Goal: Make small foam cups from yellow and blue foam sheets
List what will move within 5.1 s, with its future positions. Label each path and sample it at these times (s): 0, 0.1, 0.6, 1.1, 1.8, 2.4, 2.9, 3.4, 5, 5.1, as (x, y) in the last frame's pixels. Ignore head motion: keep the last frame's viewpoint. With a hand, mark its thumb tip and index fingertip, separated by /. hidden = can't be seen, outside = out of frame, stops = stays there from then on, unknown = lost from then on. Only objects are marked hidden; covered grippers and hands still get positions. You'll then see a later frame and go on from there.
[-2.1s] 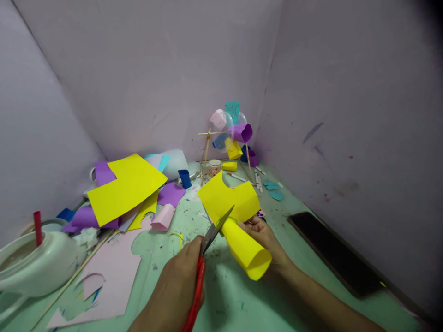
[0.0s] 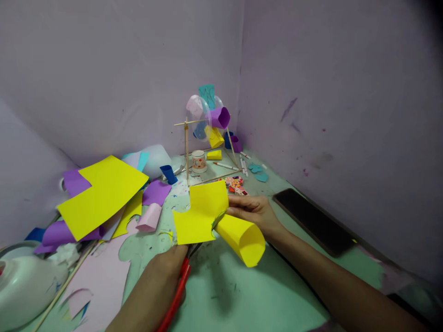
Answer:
scissors with red and yellow handles: (188, 255) (188, 255) (185, 246) (194, 253) (191, 261) (192, 271) (189, 269) (183, 261) (160, 248) (161, 258)
yellow foam cup: (242, 238) (241, 237) (216, 217) (228, 222) (234, 225) (230, 239) (229, 238) (236, 236) (232, 213) (233, 210)
small yellow foam sheet with drawn circles: (201, 212) (201, 212) (186, 202) (191, 210) (191, 216) (186, 231) (186, 232) (198, 246) (169, 223) (167, 221)
left hand: (179, 268)/(197, 253) (180, 267)/(196, 255) (181, 264)/(190, 254) (187, 259)/(197, 250) (190, 257)/(199, 243) (189, 254)/(199, 243) (194, 253)/(192, 243) (185, 261)/(189, 255) (157, 254)/(158, 256) (164, 253)/(164, 251)
right hand: (226, 213)/(220, 200) (226, 211)/(222, 199) (215, 234)/(222, 186) (217, 233)/(222, 207) (225, 235)/(226, 213) (223, 256)/(218, 229) (226, 253)/(217, 229) (233, 248)/(219, 228) (227, 225)/(225, 200) (226, 219)/(228, 193)

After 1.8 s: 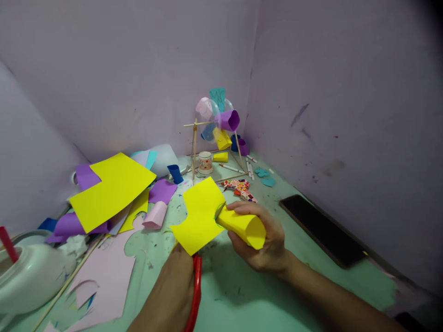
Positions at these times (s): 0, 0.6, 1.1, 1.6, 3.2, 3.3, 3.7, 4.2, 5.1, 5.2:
scissors with red and yellow handles: (197, 260) (197, 270) (194, 268) (189, 260) (166, 245) (167, 254) (141, 224) (178, 239) (171, 238) (170, 238)
yellow foam cup: (243, 226) (238, 240) (238, 238) (245, 237) (240, 214) (241, 211) (236, 209) (220, 251) (213, 247) (213, 264)
small yellow foam sheet with drawn circles: (199, 215) (192, 230) (194, 231) (205, 245) (175, 221) (172, 219) (137, 234) stops
left hand: (196, 255)/(205, 243) (195, 253)/(204, 243) (199, 252)/(197, 242) (190, 260)/(195, 254) (163, 251)/(164, 252) (170, 250)/(170, 248) (149, 223)/(158, 214) (195, 239)/(191, 231) (191, 240)/(182, 231) (192, 240)/(183, 231)
right hand: (232, 236)/(236, 214) (230, 257)/(227, 229) (233, 253)/(227, 228) (240, 249)/(229, 227) (234, 226)/(233, 201) (234, 220)/(237, 194) (234, 212)/(238, 193) (218, 273)/(215, 241) (228, 267)/(205, 221) (230, 263)/(203, 225)

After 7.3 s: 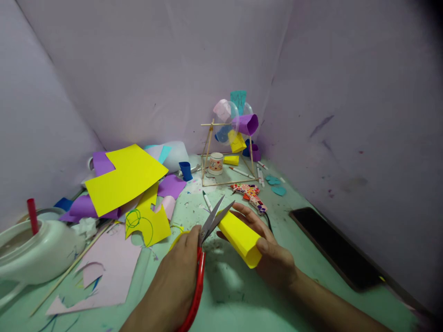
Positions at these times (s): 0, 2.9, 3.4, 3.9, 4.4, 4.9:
scissors with red and yellow handles: hidden (202, 246) (199, 245) (196, 245) (180, 232) (197, 237)
yellow foam cup: (241, 238) (242, 232) (247, 228) (249, 227) (249, 231) (228, 285)
right hand: (258, 242)/(235, 206) (251, 248)/(231, 202) (250, 263)/(239, 194) (249, 261)/(239, 193) (252, 270)/(237, 194) outside/(212, 226)

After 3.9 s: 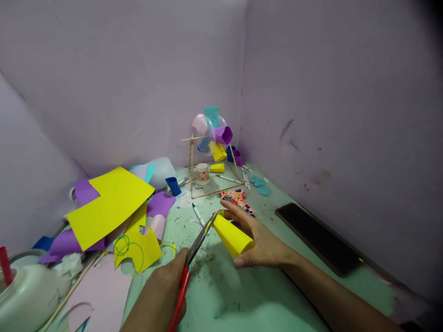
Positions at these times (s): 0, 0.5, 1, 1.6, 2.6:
scissors with red and yellow handles: (188, 263) (168, 252) (186, 254) (171, 252) (177, 257)
yellow foam cup: (233, 235) (233, 239) (220, 299) (217, 264) (220, 257)
left hand: (178, 286)/(195, 253) (184, 251)/(179, 239) (199, 262)/(194, 252) (194, 254)/(180, 246) (173, 277)/(176, 262)
right hand: (234, 269)/(223, 202) (236, 278)/(221, 204) outside/(199, 240) (221, 279)/(202, 235) (175, 227)/(179, 224)

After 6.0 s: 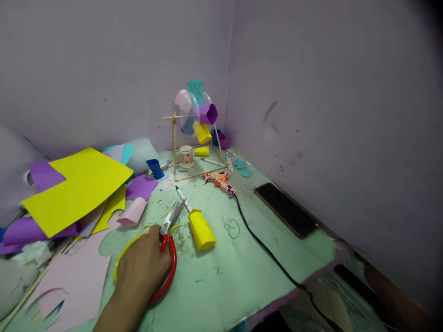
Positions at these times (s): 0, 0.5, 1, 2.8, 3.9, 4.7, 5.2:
scissors with red and yellow handles: (164, 234) (163, 232) (164, 232) (163, 228) (157, 228) (149, 230) (155, 227)
small flat purple foam piece: (141, 187) (141, 187) (141, 187) (308, 303) (251, 214) (145, 183) (145, 190)
left hand: (164, 236)/(162, 242) (160, 244)/(161, 242) (156, 253)/(161, 238) (163, 233)/(163, 238) (155, 234)/(156, 234) (148, 239)/(149, 242) (165, 227)/(159, 222)

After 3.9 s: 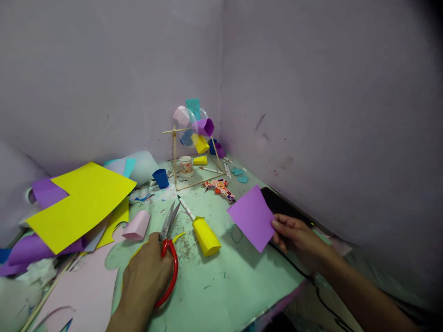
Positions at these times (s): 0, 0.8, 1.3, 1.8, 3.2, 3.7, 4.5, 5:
scissors with red and yellow handles: (163, 238) (156, 241) (163, 237) (158, 233) (159, 240) (180, 241) stops
yellow foam cup: (206, 236) (206, 236) (205, 235) (198, 245) (213, 215) (213, 227) (210, 231) (213, 227)
small flat purple foam piece: (253, 218) (150, 194) (151, 201) stops
left hand: (163, 244)/(163, 244) (156, 249)/(156, 253) (172, 235)/(166, 231) (179, 235)/(165, 229) (168, 240)/(168, 228) (182, 254)/(180, 226) (181, 256)/(182, 229) (175, 263)/(182, 231)
right hand: (269, 221)/(273, 228) (158, 190)/(159, 192) (199, 265)/(204, 210) (199, 280)/(193, 211) (229, 208)/(205, 191) (224, 235)/(201, 200) (218, 247)/(199, 203) (221, 250)/(202, 193)

